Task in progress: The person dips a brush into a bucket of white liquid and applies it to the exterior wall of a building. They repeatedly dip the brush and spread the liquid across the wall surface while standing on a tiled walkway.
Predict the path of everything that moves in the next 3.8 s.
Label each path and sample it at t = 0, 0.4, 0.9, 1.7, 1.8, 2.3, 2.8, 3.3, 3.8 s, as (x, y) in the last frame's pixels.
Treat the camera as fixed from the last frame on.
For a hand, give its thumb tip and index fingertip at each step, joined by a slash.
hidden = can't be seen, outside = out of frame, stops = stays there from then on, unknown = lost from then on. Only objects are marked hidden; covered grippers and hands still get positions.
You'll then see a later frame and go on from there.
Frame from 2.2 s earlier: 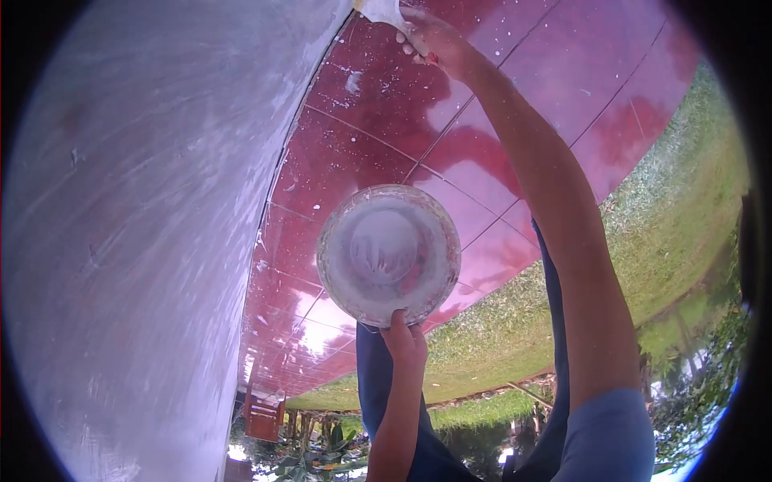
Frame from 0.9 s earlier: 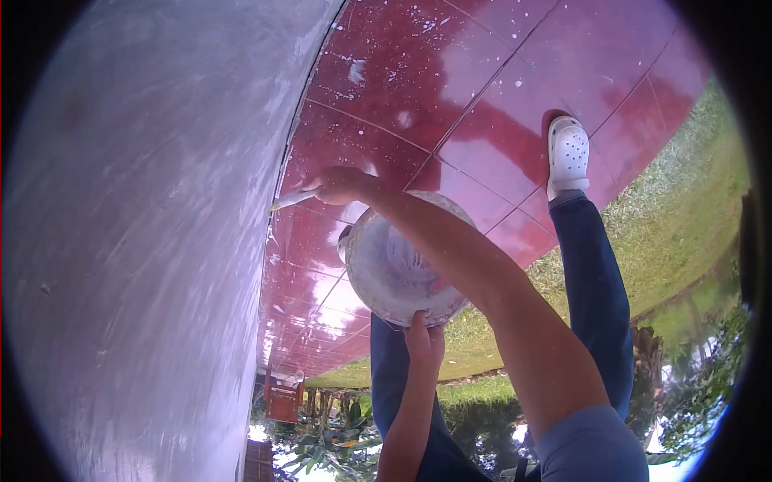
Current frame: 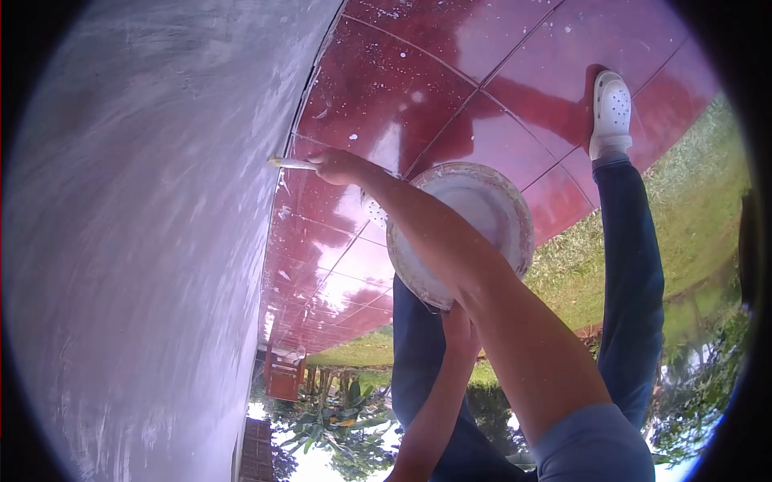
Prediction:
white paint bucket: (462, 235) (453, 239) (461, 236) (463, 235) (465, 236) (476, 221) (485, 210) (483, 208) (535, 233)
wide paintbrush: (298, 164) (293, 185) (288, 216) (283, 160) (314, 232) (337, 104) outside hidden hidden
left hand: (479, 307)/(472, 284) (466, 301)/(449, 280) (465, 303)/(459, 285) (476, 299)/(459, 279) (478, 295)/(462, 274) (488, 285)/(467, 261) (498, 277)/(479, 254) (492, 275)/(476, 253) (522, 330)/(492, 290)
right hand: (320, 169)/(304, 160) outside (307, 213)/(295, 213) (311, 168)/(302, 131) (325, 192)/(303, 174) unknown

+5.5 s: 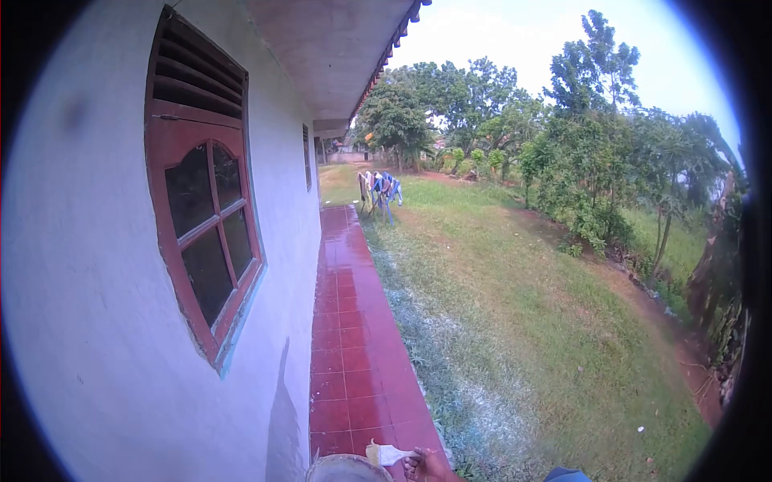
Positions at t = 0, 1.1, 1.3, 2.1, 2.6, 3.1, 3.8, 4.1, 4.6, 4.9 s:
white paint bucket: hidden (344, 421) (350, 417) (344, 431) (352, 462) outside outside stops
wide paintbrush: hidden (350, 414) (349, 419) (341, 435) (350, 442) (359, 456) outside outside outside outside

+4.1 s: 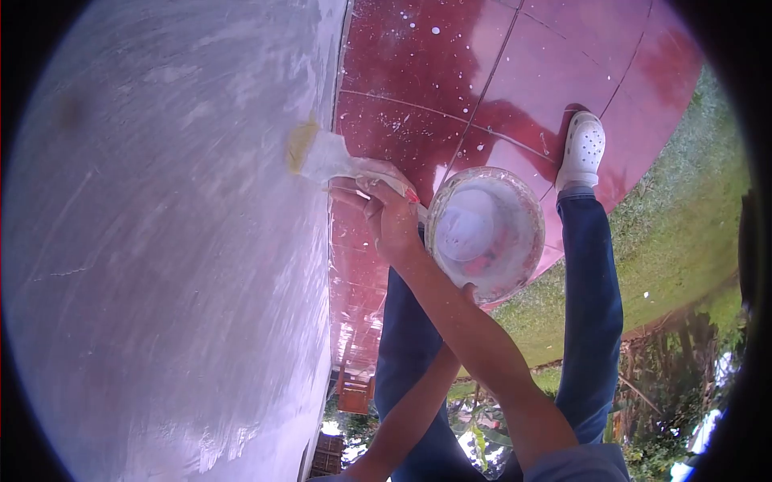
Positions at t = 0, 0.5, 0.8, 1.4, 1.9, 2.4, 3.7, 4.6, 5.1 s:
white paint bucket: (484, 234) (476, 233) (475, 227) (475, 229) (478, 225) (483, 221) (479, 213) stops
wide paintbrush: (335, 161) (267, 240) (330, 136) (265, 173) (318, 96) (363, 73) (356, 87) (291, 96) (336, 39)
left hand: (476, 308)/(467, 281) (472, 285)/(452, 269) (475, 284)/(459, 265) (446, 281)/(427, 269) (433, 282)/(413, 271) (449, 286)/(428, 273) (465, 277)/(444, 261) (470, 272)/(459, 260) (476, 269)/(464, 255)
right hand: (363, 178)/(354, 166) (308, 265)/(290, 242) (359, 137)/(347, 123) (339, 172)/(313, 146) (322, 110)/(316, 100) (370, 73)/(364, 69) (358, 93)/(356, 84) (335, 92)/(320, 80) (346, 44)/(342, 37)

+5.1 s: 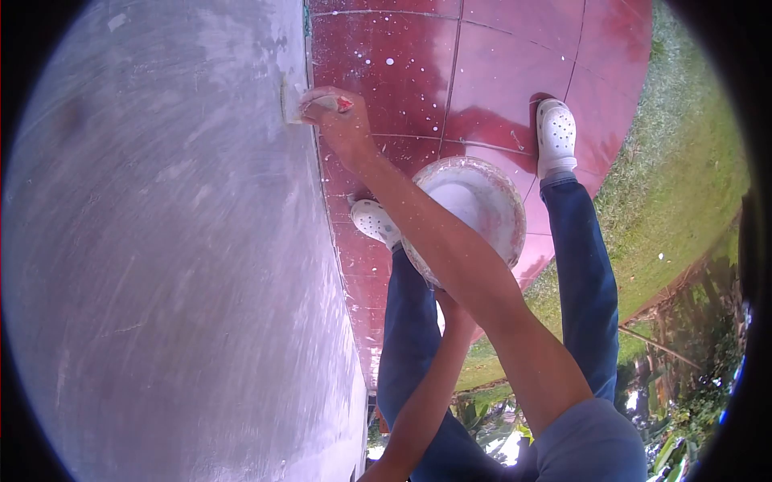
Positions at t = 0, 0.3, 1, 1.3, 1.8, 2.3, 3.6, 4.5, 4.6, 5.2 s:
wide paintbrush: (305, 102) (288, 95) (319, 89) (267, 97) (343, 99) (364, 65) (323, 140) (306, 63) (305, 1) (303, 107)
right hand: (314, 105)/(310, 100) (322, 88)/(311, 82) (335, 84)/(331, 80) (287, 94)/(277, 86) (370, 92)/(355, 91) (404, 72)/(394, 68) (336, 121)/(331, 115) (326, 59)/(313, 54) outside (330, 105)/(320, 105)

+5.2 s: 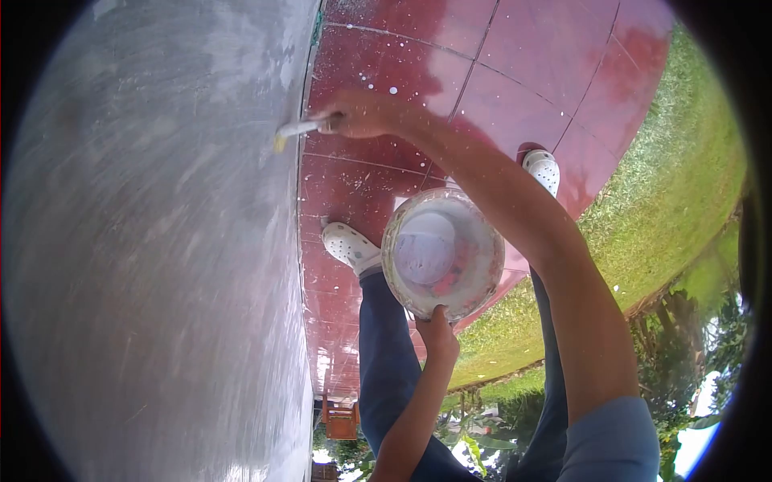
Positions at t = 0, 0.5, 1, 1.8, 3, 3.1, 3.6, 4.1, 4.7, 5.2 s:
white paint bucket: (443, 254) (445, 254) (445, 266) (483, 345) hidden hidden hidden hidden hidden hidden
wide paintbrush: (300, 128) (294, 149) (422, 217) (643, 376) hidden hidden hidden hidden hidden hidden
left hand: (445, 306)/(424, 294) (448, 309)/(430, 295) (446, 317)/(428, 303) (466, 388)/(444, 357) outside unknown
right hand: (331, 132)/(319, 128) (308, 160)/(303, 140) outside (640, 397)/(636, 377) unknown

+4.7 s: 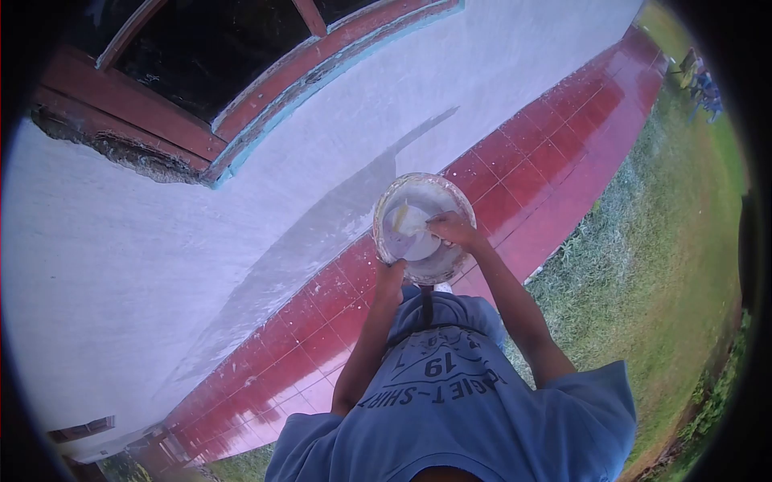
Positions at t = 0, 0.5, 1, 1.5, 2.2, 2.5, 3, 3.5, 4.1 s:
white paint bucket: (423, 228) (404, 237) (379, 268) (388, 274) (390, 275) (389, 282) (392, 276) (389, 281) (388, 283)
wide paintbrush: (415, 222) (430, 217) (423, 193) (408, 157) (402, 161) (410, 183) (410, 156) (412, 168) (419, 177)
left hand: (405, 264)/(393, 245) (386, 266)/(379, 254) (374, 289)/(369, 286) (388, 297)/(387, 292) (390, 290)/(384, 291) (391, 301)/(383, 297) (391, 290)/(384, 291) (388, 295)/(380, 296) (388, 298)/(380, 297)
right hand: (431, 225)/(430, 234) (449, 230)/(442, 232) (428, 199)/(424, 200) (416, 167)/(412, 164) (412, 169)/(408, 171) (413, 191)/(411, 195) (416, 165)/(411, 171) (416, 172)/(414, 177) (423, 184)/(421, 192)

